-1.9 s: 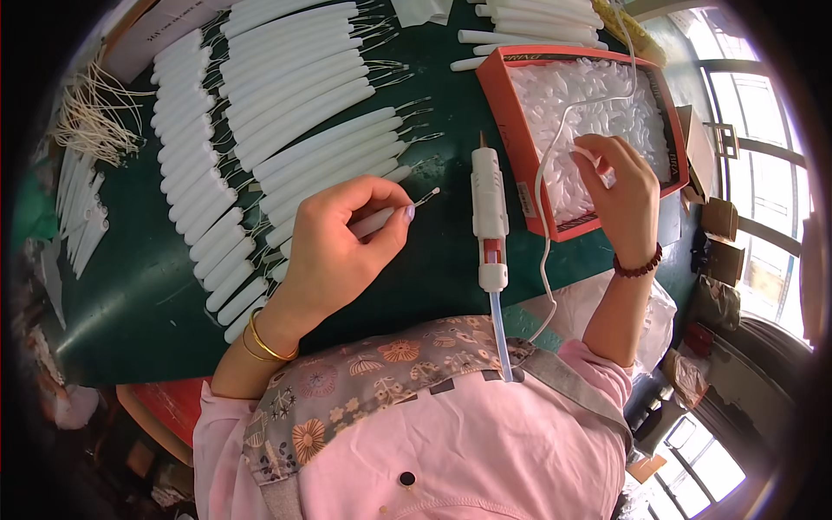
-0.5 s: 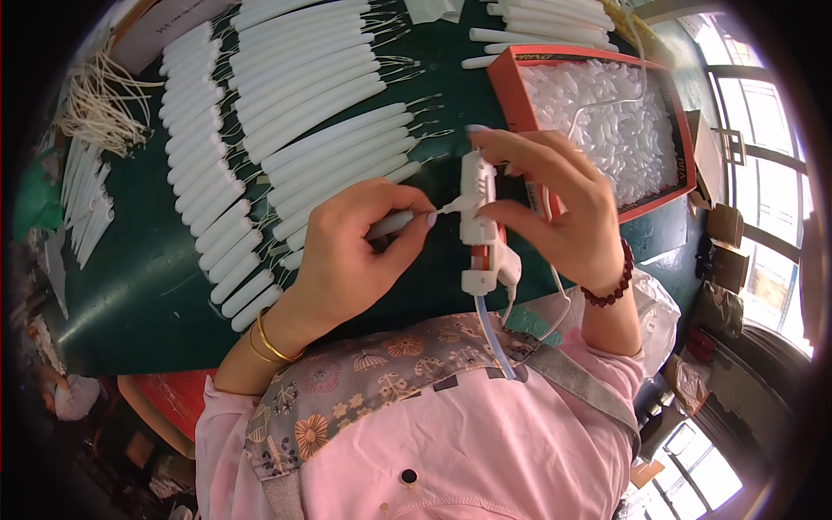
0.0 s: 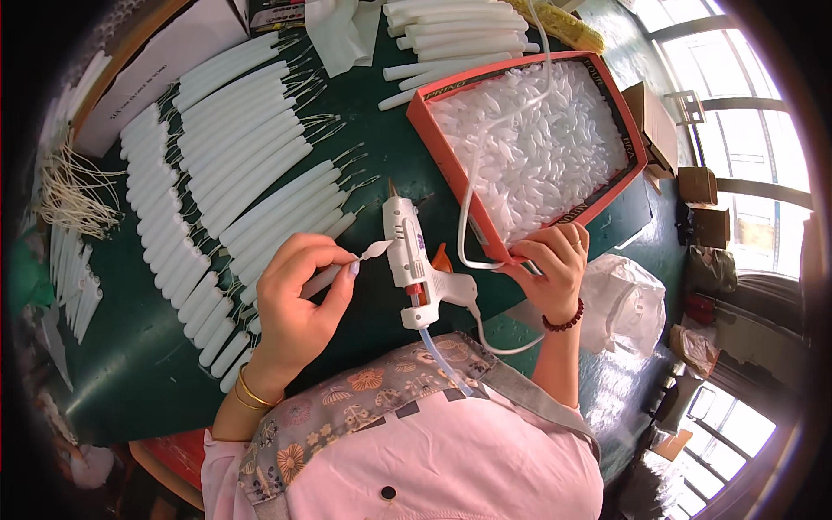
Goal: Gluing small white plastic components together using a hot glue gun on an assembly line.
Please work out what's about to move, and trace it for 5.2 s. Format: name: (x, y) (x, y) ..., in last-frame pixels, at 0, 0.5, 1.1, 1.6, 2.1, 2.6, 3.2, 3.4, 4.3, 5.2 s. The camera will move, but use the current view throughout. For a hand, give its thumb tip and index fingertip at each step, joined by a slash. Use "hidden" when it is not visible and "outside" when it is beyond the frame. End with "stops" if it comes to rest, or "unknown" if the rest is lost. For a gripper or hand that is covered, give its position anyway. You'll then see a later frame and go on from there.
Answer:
white hot glue gun: (413, 260) (413, 260) (463, 218) (400, 210) (414, 196) (414, 196) (414, 196) (414, 196) (414, 196) (449, 188)
red box of plastic flame tips: (530, 146) (552, 131) stops
white plastic candle tube: (318, 281) (301, 298) (320, 298) stops
white plastic candle tube: (309, 252) (309, 252) (309, 252) (309, 252) (292, 281) (298, 275) (314, 269) (317, 265) (324, 262) (328, 262)
translucent plastic flame tip: (377, 248) (364, 278) (408, 270) stops
left hand: (348, 267)/(344, 261) (329, 285)/(326, 276) (333, 263)/(326, 253) (310, 277)/(295, 264) (178, 381)/(160, 362) (187, 349)/(151, 334) (354, 255)/(352, 233) (364, 250)/(361, 227) (351, 247)/(352, 239) (357, 255)/(350, 243)
right hand: (499, 268)/(519, 247) (524, 235)/(550, 215) (475, 246)/(481, 208) (438, 251)/(419, 226) (339, 252)/(320, 242) (348, 258)/(326, 240) (385, 232)/(380, 225) (386, 238)/(380, 230) (454, 233)/(460, 149) (481, 232)/(450, 158)

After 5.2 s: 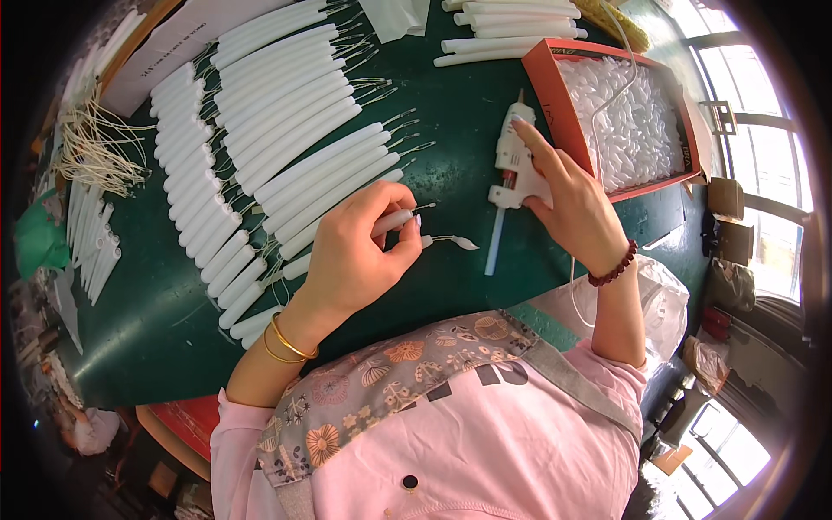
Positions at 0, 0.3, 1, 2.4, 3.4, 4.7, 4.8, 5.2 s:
white hot glue gun: (516, 160) (512, 164) (491, 161) (481, 171) (525, 168) (486, 168) (490, 167) (503, 163)
white plastic candle tube: (381, 226) (378, 226) (378, 236) (375, 242) (379, 241) (371, 239) stops
left hand: (411, 222)/(405, 208) (407, 218)/(405, 211) (420, 228)/(421, 214) (420, 232)/(416, 214) (365, 266)/(348, 234) (309, 277)/(317, 261) (314, 278)/(320, 261) (326, 283)/(322, 262)
right hand: (536, 213)/(512, 132) (541, 198)/(526, 130) (455, 219)/(450, 169) (447, 212)/(444, 173) (474, 200)/(481, 176) (461, 200)/(458, 171) (462, 199)/(461, 168) (465, 192)/(469, 163)

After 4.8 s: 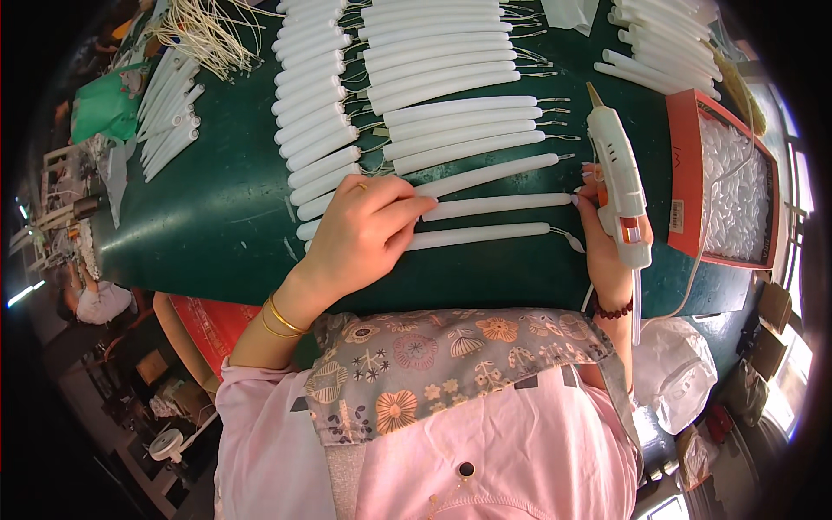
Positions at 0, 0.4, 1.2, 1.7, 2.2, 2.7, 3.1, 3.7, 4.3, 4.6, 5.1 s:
white hot glue gun: (621, 182) (635, 184) (645, 196) (612, 264) (604, 260) (602, 260) (619, 233) (612, 215) stops
white plastic candle tube: (494, 204) (492, 206) (468, 209) (500, 184) (504, 189) (503, 189) (512, 194) (487, 201) (493, 203) (500, 206) (505, 210)
translucent plastic flame tip: hidden hidden hidden hidden hidden hidden hidden hidden (711, 198) (606, 207) (587, 209)
left hand: (416, 221)/(431, 206) (425, 230)/(430, 208) (532, 211)/(533, 198) (550, 174)/(549, 162) (556, 178)/(554, 176) (558, 179)/(555, 179) (567, 189)/(558, 188) (547, 197)/(542, 193) (544, 201)/(543, 195) (553, 207)/(552, 198) (554, 213)/(560, 204)
right hand: (579, 201)/(590, 171) (586, 196)/(602, 170) (618, 216)/(637, 181) (613, 260)/(627, 251) (609, 262)/(621, 251) (608, 262)/(623, 252) (634, 258)/(639, 236) (722, 199)/(721, 184) (712, 199)/(711, 179) (619, 207)/(613, 200) (594, 209)/(586, 193)

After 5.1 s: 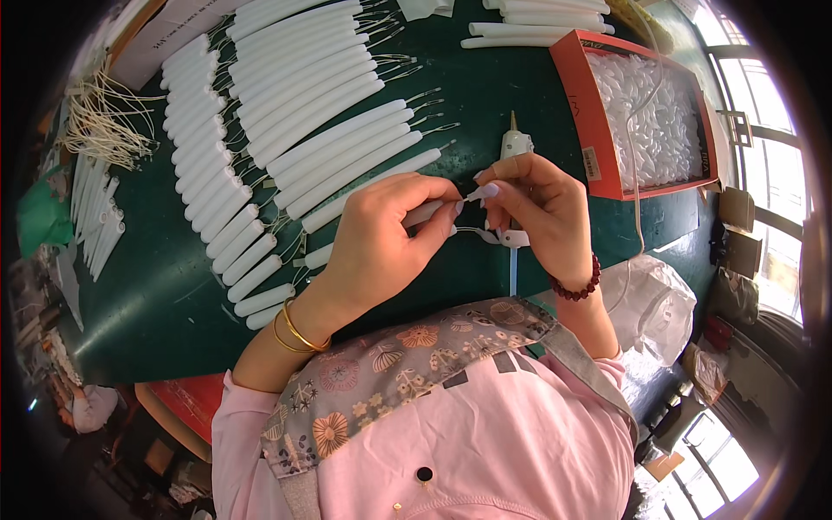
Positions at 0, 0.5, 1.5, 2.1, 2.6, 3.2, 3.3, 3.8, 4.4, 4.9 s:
white hot glue gun: (516, 182) (516, 182) (510, 129) (529, 168) (512, 235) (511, 229) (519, 212) (536, 210) stops
white plastic candle tube: (368, 186) (373, 192) (392, 204) (395, 192) (394, 194) (394, 196) (395, 195) (400, 199) (401, 201) (399, 209)
translucent plastic flame tip: hidden hidden hidden hidden hidden hidden hidden hidden (630, 118) (491, 169)
left hand: (448, 209)/(451, 198) (426, 183)/(421, 158) (439, 192)/(444, 172) (419, 185)/(419, 173) (425, 182)/(423, 174) (432, 184)/(427, 176) (432, 182)/(428, 175) (430, 187)/(429, 180) (434, 192)/(431, 183) (429, 200)/(431, 189)
right hand: (491, 190)/(478, 176) (569, 240)/(553, 188) (471, 176)/(488, 151) (518, 183)/(532, 153) (531, 230)/(538, 213) (536, 227)/(535, 213) (548, 228)/(547, 206) (637, 138)/(635, 126) (633, 129)/(629, 114) (504, 164)/(494, 152)

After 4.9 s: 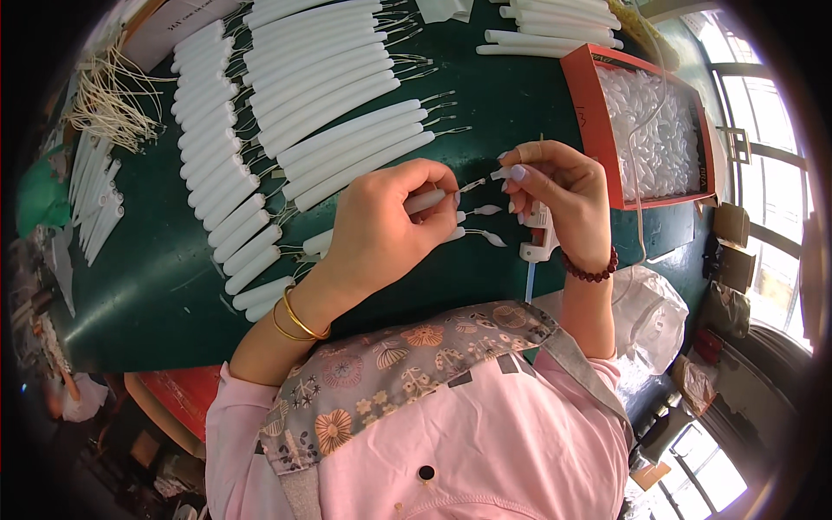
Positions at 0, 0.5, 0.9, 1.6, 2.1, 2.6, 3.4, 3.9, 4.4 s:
white hot glue gun: (538, 224) (538, 224) (538, 224) (538, 224) (544, 208) (519, 225) (517, 220) (537, 206) (537, 206)
white plastic candle tube: (413, 205) (417, 203) (423, 207) (404, 214) (393, 215) stops
white plastic candle tube: (363, 166) (363, 166) (363, 166) (363, 166) (369, 165) (397, 163) (397, 167) (401, 173) (405, 172)
translucent plastic flame tip: (502, 173) (486, 184) (482, 195) (470, 191) stops
left hand: (439, 199)/(442, 189) (443, 197)/(446, 186) (451, 207)/(453, 195) (445, 199)/(444, 179) (431, 148)/(426, 132) (450, 149)/(446, 141) (453, 154)/(447, 147) (454, 162)/(451, 158) (452, 160)/(450, 155)
right hand: (515, 168)/(505, 157) (497, 180)/(487, 168) (496, 193)/(485, 182) (586, 224)/(590, 188) (569, 241)/(567, 200) (540, 227)/(544, 212) (537, 226)/(541, 210) (592, 237)/(591, 204) (615, 151)/(619, 147)

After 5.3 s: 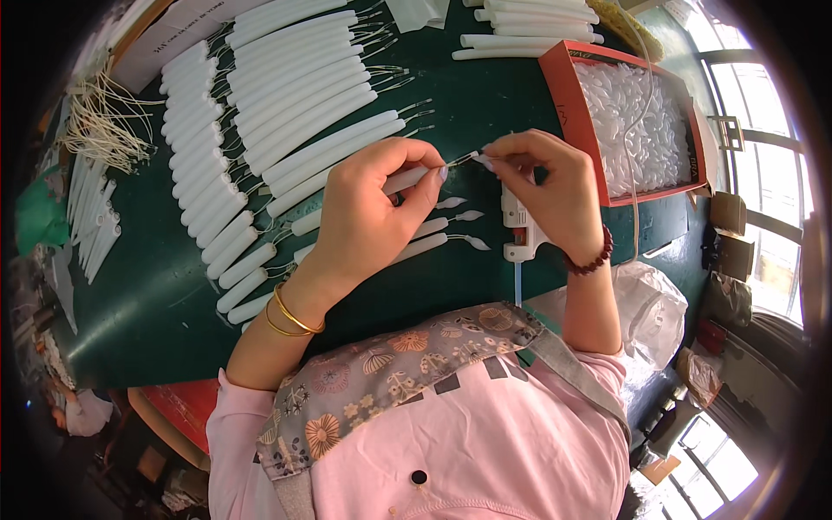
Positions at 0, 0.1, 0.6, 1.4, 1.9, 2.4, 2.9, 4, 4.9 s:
white hot glue gun: (519, 214) (519, 214) (519, 214) (519, 214) (519, 214) (519, 214) (508, 185) (479, 218) (529, 183)
white plastic candle tube: (393, 186) (393, 183) (382, 182) (394, 188) (396, 188) (373, 205) (382, 202) stops
white plastic candle tube: (325, 175) (325, 175) (325, 175) (325, 175) (325, 175) (325, 175) (339, 170) (362, 165) (364, 175)
translucent plastic flame tip: (484, 160) (484, 159) (488, 157) (495, 153) (482, 170) (468, 188) stops
left hand: (437, 174)/(434, 167) (436, 173)/(433, 166) (424, 165)/(422, 156) (439, 180)/(439, 168) (439, 182)/(441, 171) (423, 191)/(424, 172) (396, 158)/(388, 146) (403, 152)/(399, 146) (407, 164)/(402, 157)
right hand: (501, 163)/(493, 149) (478, 160)/(471, 148) (476, 189)/(449, 168) (512, 152)/(502, 138) (507, 157)/(493, 142) (560, 211)/(550, 173) (537, 230)/(531, 185) (498, 221)/(500, 202) (559, 227)/(544, 186)

